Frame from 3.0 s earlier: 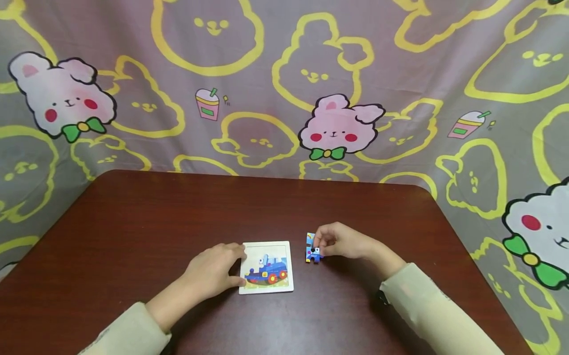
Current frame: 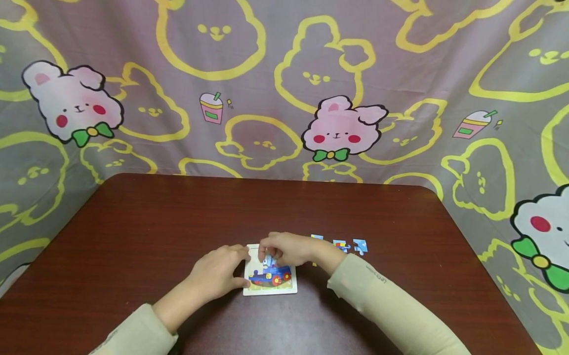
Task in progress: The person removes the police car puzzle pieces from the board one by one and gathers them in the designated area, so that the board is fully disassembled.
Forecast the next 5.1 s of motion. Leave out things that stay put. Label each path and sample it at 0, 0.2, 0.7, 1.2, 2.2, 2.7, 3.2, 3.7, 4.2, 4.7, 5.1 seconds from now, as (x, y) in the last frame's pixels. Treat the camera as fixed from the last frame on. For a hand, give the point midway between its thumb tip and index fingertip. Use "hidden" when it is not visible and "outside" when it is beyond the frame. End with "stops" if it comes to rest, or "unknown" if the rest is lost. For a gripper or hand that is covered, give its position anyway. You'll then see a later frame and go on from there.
blue puzzle piece with white face and yellow tab: (269, 266) (269, 266) (268, 267) (268, 265) (272, 264) (281, 264) (301, 263) (323, 262) (338, 262) (341, 261) (342, 265)
right hand: (269, 265) (267, 267) (268, 272) (265, 266) (269, 263) (279, 264) (298, 261) (322, 257) (336, 256) (340, 258) (345, 254)

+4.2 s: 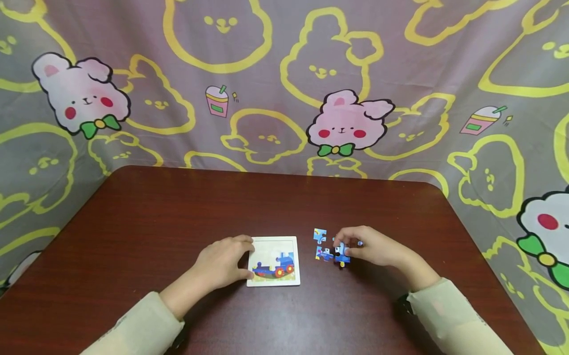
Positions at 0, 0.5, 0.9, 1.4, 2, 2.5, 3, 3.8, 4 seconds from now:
right hand: (340, 251) (343, 253) (348, 249) (322, 251) (283, 262) stops

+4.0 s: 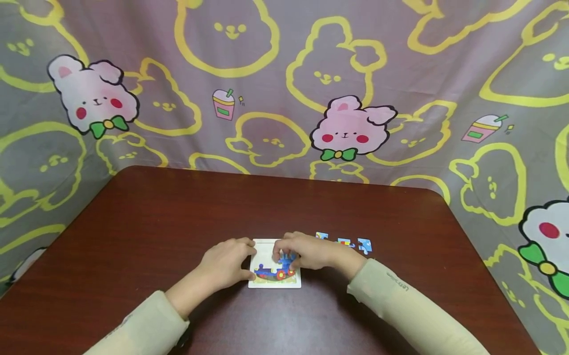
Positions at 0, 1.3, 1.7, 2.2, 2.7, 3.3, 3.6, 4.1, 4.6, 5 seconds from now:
blue puzzle piece with vehicle rear: (287, 260) (290, 257) (306, 256) (329, 256) (354, 260) (369, 264) stops
right hand: (283, 267) (287, 255) (301, 252) (327, 253) (352, 257) (366, 260) (368, 259) (364, 253) (319, 248) (282, 255)

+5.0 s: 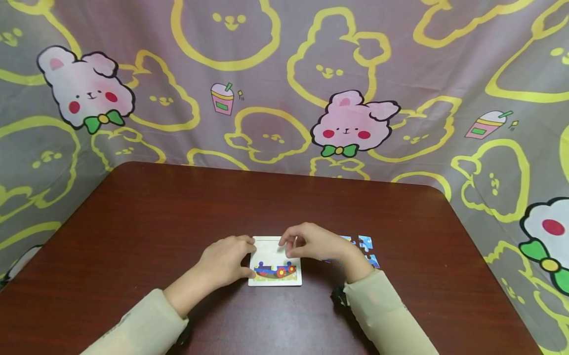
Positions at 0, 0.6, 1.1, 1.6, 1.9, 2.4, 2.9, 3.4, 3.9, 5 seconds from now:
corner puzzle piece with vehicle nose: (260, 272) (261, 273) (260, 272) (261, 272) (261, 271) (261, 271) (263, 271) (262, 273) (266, 272) (304, 276)
right hand: (282, 253) (266, 267) (265, 269) (265, 269) (265, 269) (264, 266) (265, 265) (265, 269) (269, 269) (306, 269)

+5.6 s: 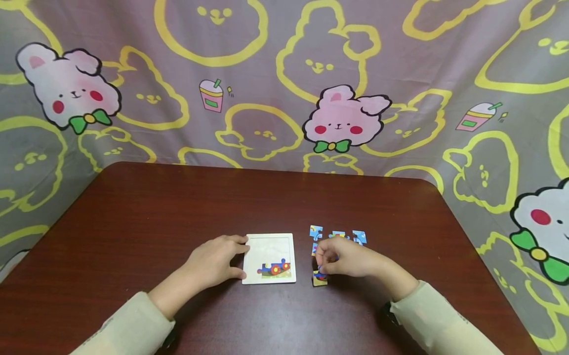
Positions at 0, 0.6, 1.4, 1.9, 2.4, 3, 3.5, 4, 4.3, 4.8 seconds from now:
edge puzzle piece with red wheel: (269, 270) (269, 270) (269, 270) (270, 270) (269, 270) (268, 270) (268, 271) (269, 272) (276, 271) (290, 269)
right hand: (321, 271) (322, 267) (294, 267) (276, 269) (278, 270) (276, 269) (271, 270) (271, 269) (278, 267) (294, 267)

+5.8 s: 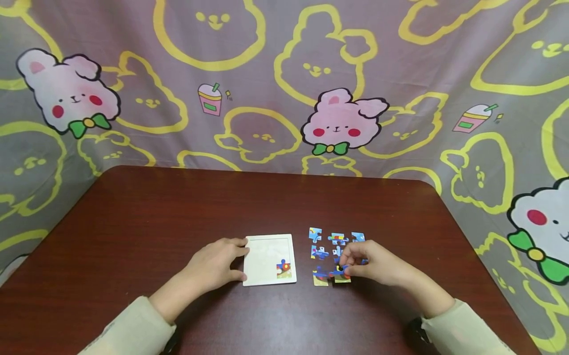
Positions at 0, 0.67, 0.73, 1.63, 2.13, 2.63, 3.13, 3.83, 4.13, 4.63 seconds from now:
corner puzzle piece with red wheel: (284, 269) (284, 269) (284, 269) (284, 269) (282, 270) (283, 269) (283, 269) (287, 265) (293, 264) (305, 264)
right hand: (342, 271) (347, 273) (349, 272) (301, 265) (281, 270) (280, 273) (279, 269) (284, 266) (290, 266) (302, 264)

